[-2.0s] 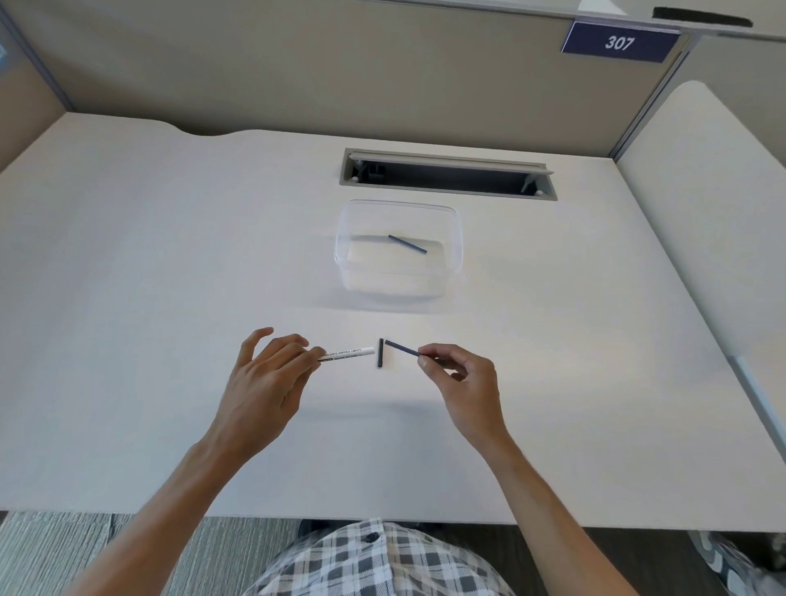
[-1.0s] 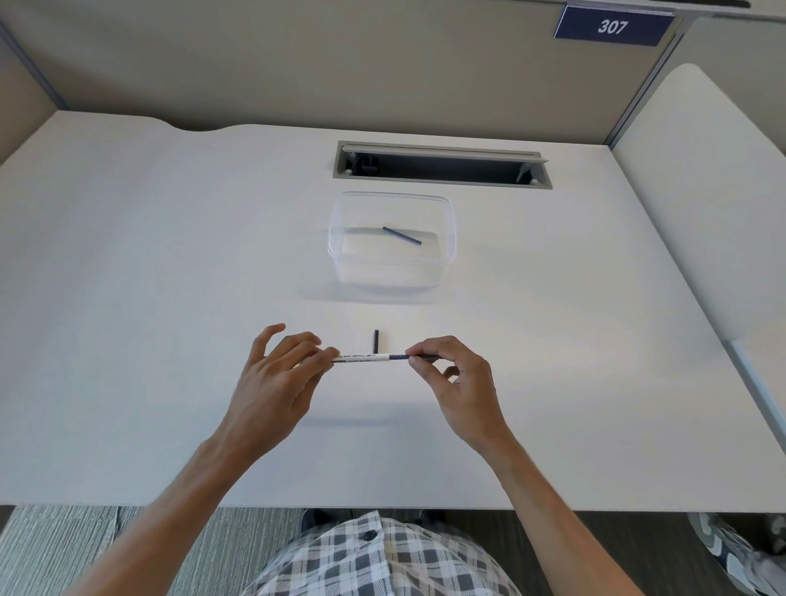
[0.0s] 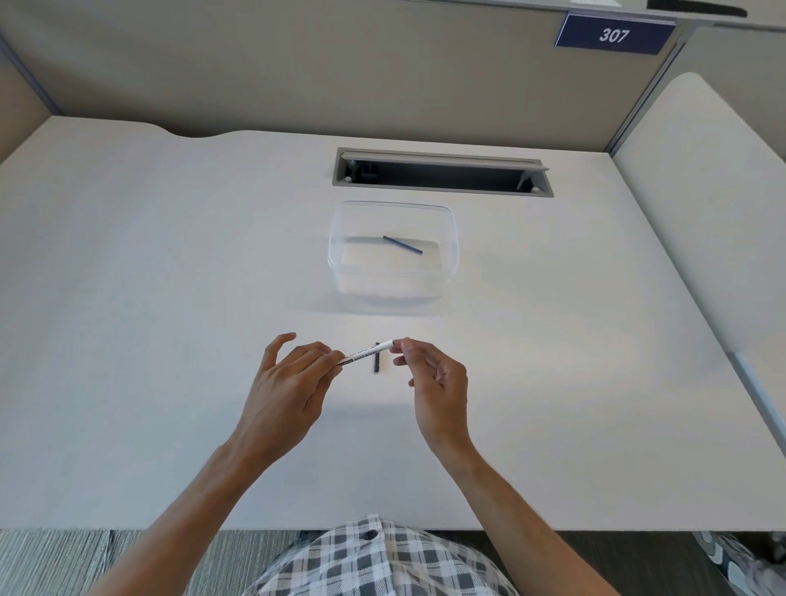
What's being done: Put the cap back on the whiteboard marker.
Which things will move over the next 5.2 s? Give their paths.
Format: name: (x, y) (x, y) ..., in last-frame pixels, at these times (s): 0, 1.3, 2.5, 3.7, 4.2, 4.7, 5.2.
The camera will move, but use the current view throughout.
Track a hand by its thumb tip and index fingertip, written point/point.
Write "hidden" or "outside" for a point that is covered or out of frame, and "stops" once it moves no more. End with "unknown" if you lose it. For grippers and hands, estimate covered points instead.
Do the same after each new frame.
white whiteboard marker: (350, 359) (336, 348) (341, 343) (351, 347) stops
black marker end cap: (377, 358) (388, 339) (397, 336) (398, 341) (402, 351) stops
left hand: (329, 365)/(338, 359) (314, 352)/(324, 348) (315, 348)/(328, 344) (328, 351)/(338, 345) stops
right hand: (408, 345)/(393, 350) (400, 345)/(394, 347) (408, 342)/(402, 337) (403, 338)/(397, 343) (404, 330)/(397, 351) (409, 340)/(400, 349) (408, 326)/(396, 351)

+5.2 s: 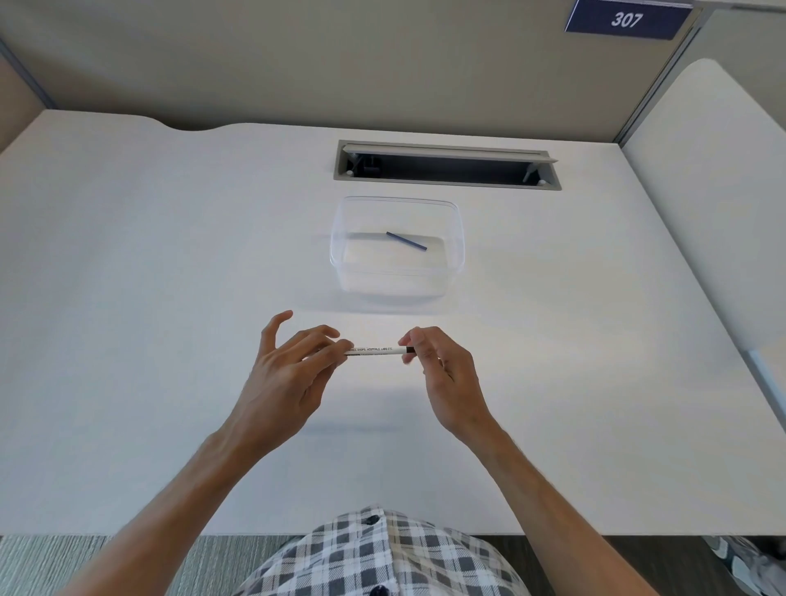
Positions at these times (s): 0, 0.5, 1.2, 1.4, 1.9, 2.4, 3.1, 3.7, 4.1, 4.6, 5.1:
white whiteboard marker: (359, 351) (358, 349) (357, 349) (357, 349) (360, 350) (357, 350) (352, 350) (360, 353) (355, 350) (347, 338) (354, 343)
black marker end cap: (410, 350) (410, 348) (409, 348) (409, 348) (413, 348) (411, 346) (407, 343) (406, 338) stops
left hand: (332, 356)/(344, 348) (332, 351)/(344, 342) (333, 353)/(344, 345) (331, 353)/(343, 344) (332, 351)/(345, 343) (333, 352)/(344, 345) (337, 356)/(342, 350) (343, 350)/(342, 352) (335, 349)/(329, 346) (333, 339)/(333, 342) (341, 343)/(341, 350)
right hand: (414, 329)/(401, 354) (419, 341)/(409, 355) (416, 349)/(409, 350) (418, 345)/(408, 352) (416, 331)/(402, 360) (416, 343)/(407, 351) (410, 347)/(407, 359) (414, 342)/(425, 372) (405, 331)/(424, 375) (420, 338)/(415, 329) (417, 333)/(414, 347)

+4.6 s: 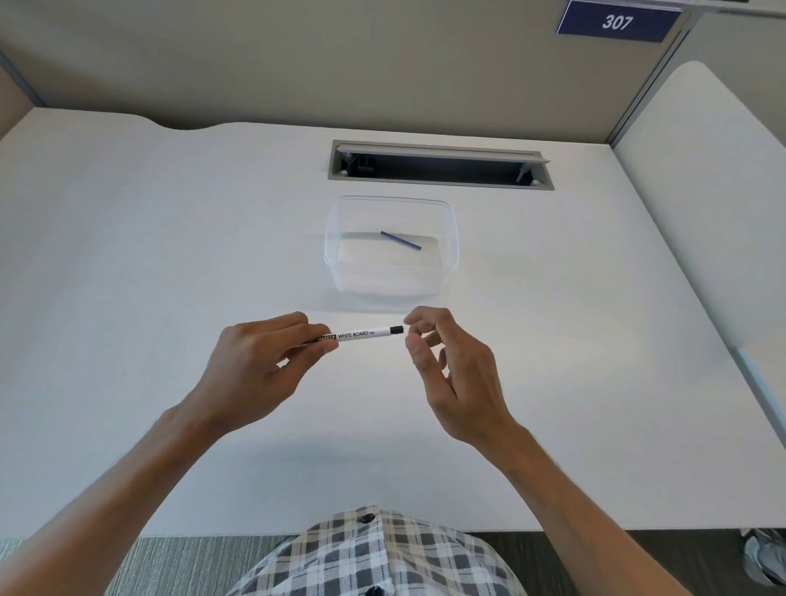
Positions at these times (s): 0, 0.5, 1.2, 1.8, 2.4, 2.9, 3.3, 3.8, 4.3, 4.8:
white whiteboard marker: (341, 337) (348, 341) (345, 339) (347, 347) (342, 349) (337, 352) (339, 347) (339, 344) (346, 342) (356, 330)
black marker end cap: (397, 329) (398, 333) (400, 338) hidden hidden hidden hidden hidden hidden (413, 314)
left hand: (327, 337)/(327, 341) (335, 341)/(335, 349) (333, 337)/(331, 348) (338, 345)/(336, 355) (331, 350)/(329, 357) (328, 351)/(327, 365) (322, 344)/(314, 344) (327, 343)/(324, 352) (331, 337)/(328, 342) (350, 333)/(347, 347)
right hand: (414, 335)/(409, 327) (411, 330)/(408, 345) (410, 336)/(404, 334) (407, 339)/(411, 368) (404, 341)/(406, 355) (403, 340)/(406, 365) (396, 337)/(411, 382) (404, 336)/(405, 346) (407, 331)/(419, 371) (410, 315)/(396, 314)

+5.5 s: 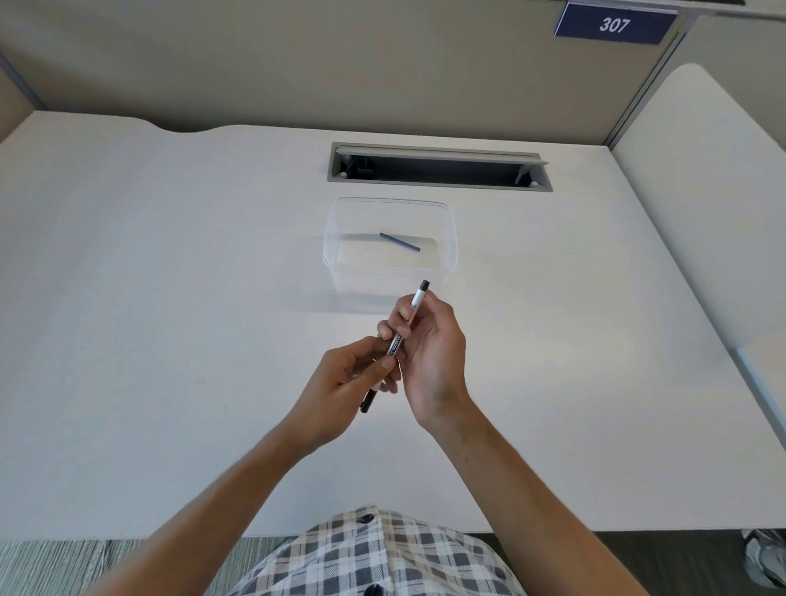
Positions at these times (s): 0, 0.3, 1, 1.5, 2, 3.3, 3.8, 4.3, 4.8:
white whiteboard marker: (395, 345) (417, 339) (417, 337) hidden hidden (416, 343) (403, 370) (389, 378) (381, 377)
black marker end cap: (425, 285) (447, 296) hidden hidden hidden (452, 361) (431, 395) (409, 429) (370, 425)
left hand: (391, 359)/(403, 361) (365, 372)/(363, 365) (331, 372)/(313, 337) stops
right hand: (422, 293)/(410, 324) (451, 290)/(438, 326) (426, 300)/(431, 333) (412, 310)/(412, 344) (413, 312)/(419, 341) (426, 346)/(425, 344) (409, 377)/(415, 382) (391, 369)/(409, 376) (380, 357)/(394, 372)

